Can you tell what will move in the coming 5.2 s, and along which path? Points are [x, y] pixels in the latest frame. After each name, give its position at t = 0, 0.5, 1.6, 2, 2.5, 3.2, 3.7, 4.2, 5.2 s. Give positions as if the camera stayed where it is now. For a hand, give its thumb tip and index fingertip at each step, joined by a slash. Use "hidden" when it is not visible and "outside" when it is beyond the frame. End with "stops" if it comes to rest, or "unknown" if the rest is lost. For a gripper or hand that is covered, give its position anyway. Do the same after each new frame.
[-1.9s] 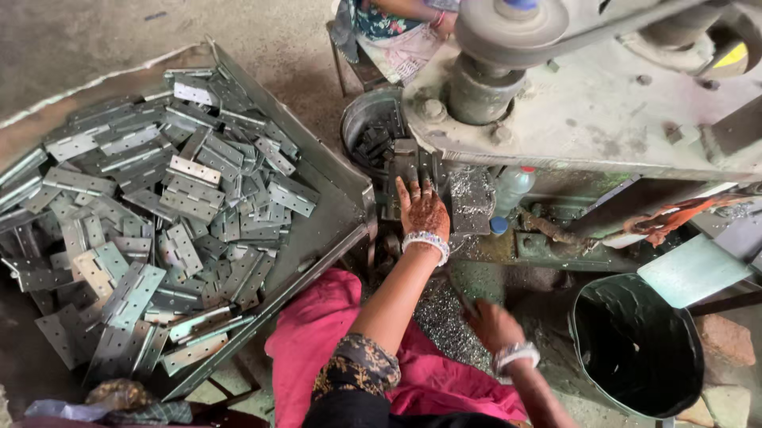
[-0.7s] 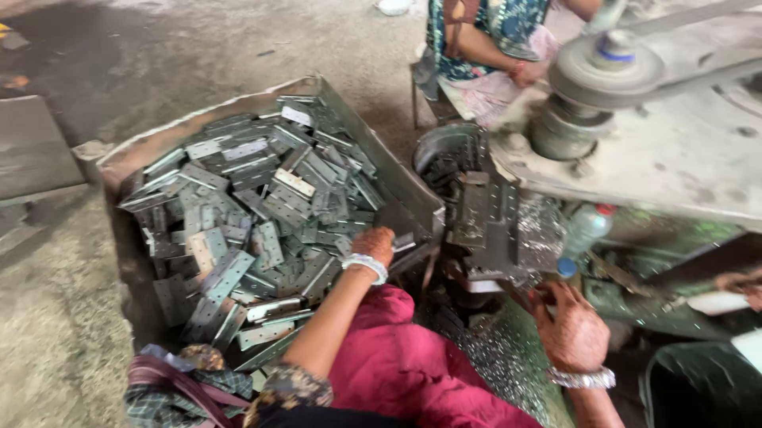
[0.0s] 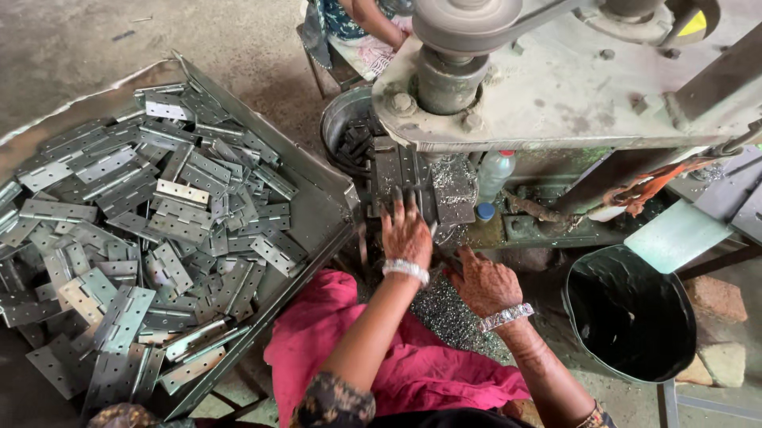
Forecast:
metal pipe lever handle: [451, 263] [456, 282] [455, 289] [454, 290] [477, 260] [452, 267] [455, 283] [455, 282] [445, 270]
steel butt hinge: [411, 204] [407, 194] [406, 180] [403, 172] [417, 204] [411, 206] [409, 190] [405, 179] hidden
left hand: [432, 225]/[415, 206] [427, 216]/[414, 196] [418, 201]/[412, 184] [414, 191]/[410, 176] [414, 218]/[412, 209] [426, 226]/[413, 203] [425, 218]/[414, 202] [420, 202]/[412, 190] [278, 248]/[291, 222]
right hand: [452, 275]/[465, 252] [457, 298]/[471, 292] [455, 302]/[469, 292] [452, 308]/[467, 298] [455, 265]/[470, 252] [447, 289]/[464, 269] [454, 305]/[469, 297] [454, 306]/[471, 297] [463, 268]/[479, 239]

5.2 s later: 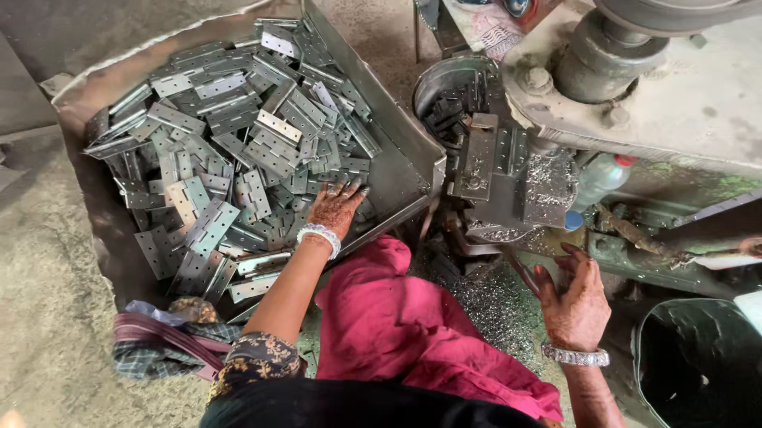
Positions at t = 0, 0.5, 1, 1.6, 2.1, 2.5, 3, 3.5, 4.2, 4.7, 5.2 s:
metal pipe lever handle: [523, 272] [523, 273] [546, 256] [546, 256] [546, 256] [546, 256] [546, 256] [524, 242] [519, 265] [517, 276] [514, 296]
steel butt hinge: hidden [373, 186] [470, 257] [469, 263] [464, 267] [461, 276] [451, 274] [465, 249] [486, 192] [491, 177] [496, 165]
left hand: [349, 202]/[368, 181] [368, 192]/[367, 180] [465, 264]/[468, 242] [473, 269]/[473, 258] [464, 264]/[462, 249] [465, 262]/[463, 258] [447, 256]/[445, 259] [457, 234]/[449, 221] [511, 217]/[494, 199] [504, 206]/[496, 188] [501, 193]/[499, 177]
right hand: [538, 274]/[566, 249] [539, 284]/[555, 265] [483, 303]/[498, 272] [476, 287]/[479, 260] [466, 285]/[477, 252] [479, 286]/[464, 261] [486, 277]/[468, 255] [534, 241]/[540, 224] [529, 282]/[534, 273] [512, 305]/[531, 302] [512, 303]/[529, 305]

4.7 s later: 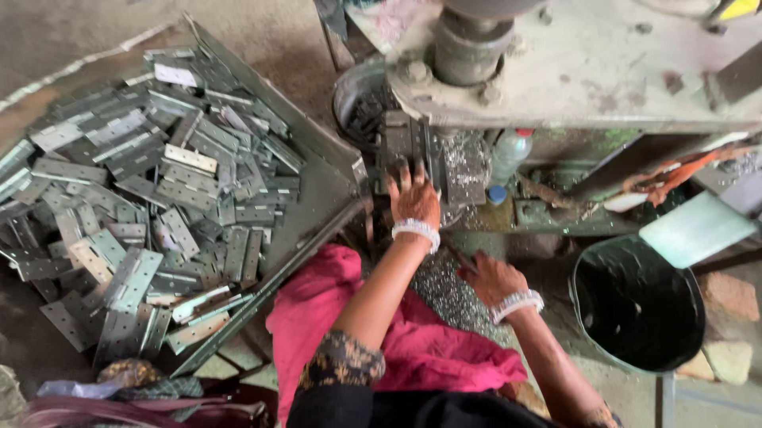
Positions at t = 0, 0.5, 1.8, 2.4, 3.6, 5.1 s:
metal pipe lever handle: [460, 256] [461, 275] [465, 253] [461, 256] [464, 262] [455, 246]
left hand: [433, 193]/[423, 178] [427, 182]/[423, 167] [442, 191]/[432, 182] [444, 190]/[423, 175] [428, 187]/[423, 166] [269, 205]/[256, 181]
right hand: [462, 283]/[478, 277] [461, 282]/[476, 280] [464, 259]/[480, 238] [460, 273]/[477, 257] [461, 282]/[479, 278] [472, 243]/[481, 228]

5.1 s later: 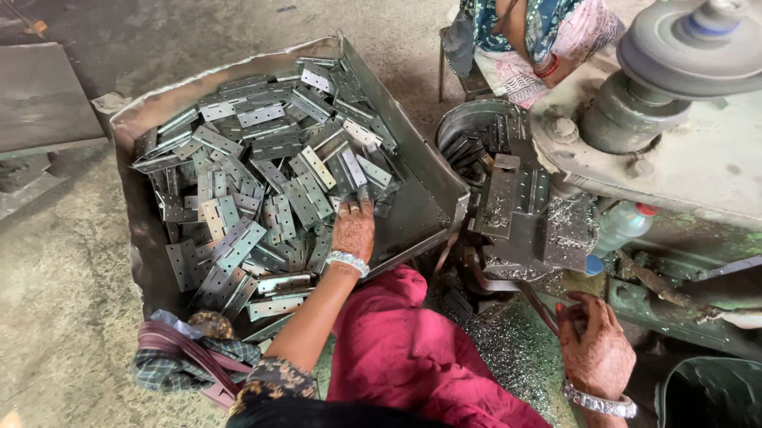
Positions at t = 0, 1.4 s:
steel butt hinge: [354, 202] [517, 245]
left hand: [361, 214]/[356, 189] [530, 274]/[510, 267]
right hand: [560, 311]/[574, 298] [545, 321]/[563, 307]

